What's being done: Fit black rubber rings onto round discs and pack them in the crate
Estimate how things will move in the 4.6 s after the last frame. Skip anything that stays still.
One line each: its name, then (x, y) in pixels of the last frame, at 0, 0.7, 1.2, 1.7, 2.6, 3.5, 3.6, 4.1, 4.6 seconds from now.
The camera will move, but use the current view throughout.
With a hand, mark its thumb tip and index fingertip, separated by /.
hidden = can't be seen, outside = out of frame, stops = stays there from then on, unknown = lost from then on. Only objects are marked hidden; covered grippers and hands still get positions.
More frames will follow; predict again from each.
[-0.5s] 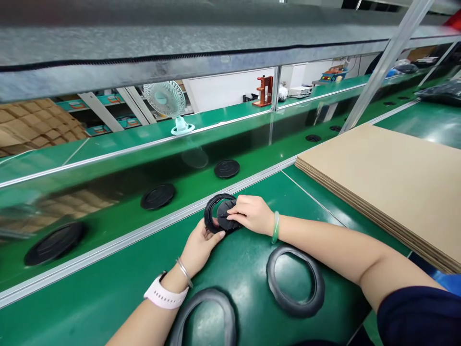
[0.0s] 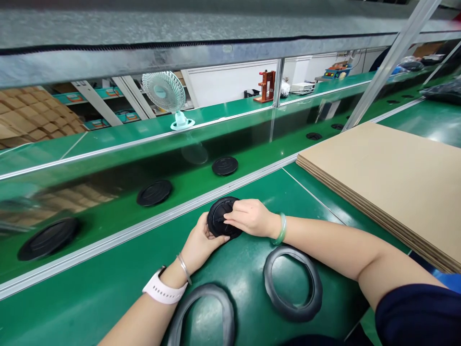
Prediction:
black rubber ring: (225, 218) (225, 218) (227, 217) (228, 218) (226, 219) (228, 219) (227, 219) (223, 222) (250, 151)
black round plastic disc: (225, 217) (225, 218) (227, 216) (228, 217) (226, 219) (228, 219) (227, 219) (223, 221) (250, 151)
left hand: (230, 236)/(220, 216) (230, 234)/(219, 216) (231, 235)/(219, 216) (231, 236)/(220, 217) (231, 237)/(218, 212) (222, 222)/(220, 210) (222, 221)/(220, 210) (222, 219)/(218, 211) (228, 235)/(229, 228)
right hand: (226, 222)/(226, 219) (225, 222)/(227, 219) (226, 221)/(226, 218) (227, 222)/(228, 219) (229, 205)/(230, 202) (228, 207)/(235, 204) (226, 210)/(232, 205) (225, 224)/(226, 209) (244, 168)/(246, 157)

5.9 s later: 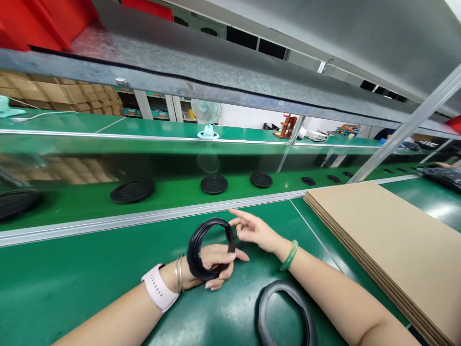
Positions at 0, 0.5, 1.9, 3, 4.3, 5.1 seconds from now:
black rubber ring: (212, 250) (242, 213) (242, 236) (243, 242) stops
left hand: (237, 256)/(248, 260) (222, 226)/(227, 227) (237, 242)/(238, 251) (241, 252)/(238, 256) stops
right hand: (239, 237)/(231, 212) (243, 221)/(243, 214) (241, 230)/(236, 226) stops

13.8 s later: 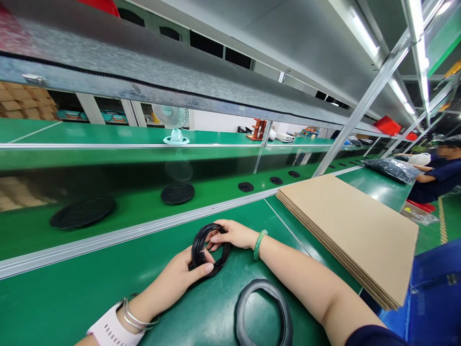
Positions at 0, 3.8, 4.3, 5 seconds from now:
black rubber ring: (211, 250) (216, 253) (207, 254) (226, 234)
left hand: (215, 262)/(213, 266) (218, 280)/(220, 259) (212, 266)/(213, 258) (211, 262)/(211, 250)
right hand: (212, 241)/(209, 235) (215, 241)/(211, 230) (207, 243)/(206, 236) (222, 226)/(217, 217)

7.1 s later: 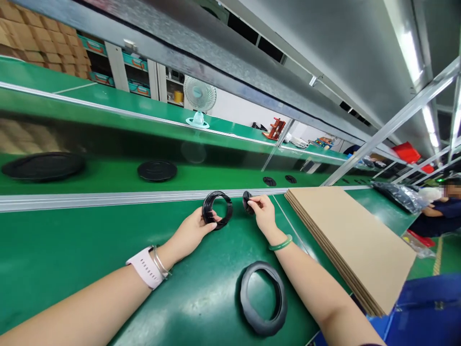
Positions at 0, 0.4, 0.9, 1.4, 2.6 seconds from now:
black rubber ring: (217, 210) (222, 221) (223, 222) stops
black round plastic disc: (248, 202) (232, 217) (233, 220) stops
left hand: (221, 223)/(217, 212) (225, 239)/(219, 216) (224, 239)/(218, 217) (225, 240)/(218, 218) (223, 224)/(218, 213)
right hand: (250, 202)/(249, 203) (231, 224)/(227, 222) (228, 224)/(227, 227) (225, 224)/(225, 223) (228, 219)/(232, 210)

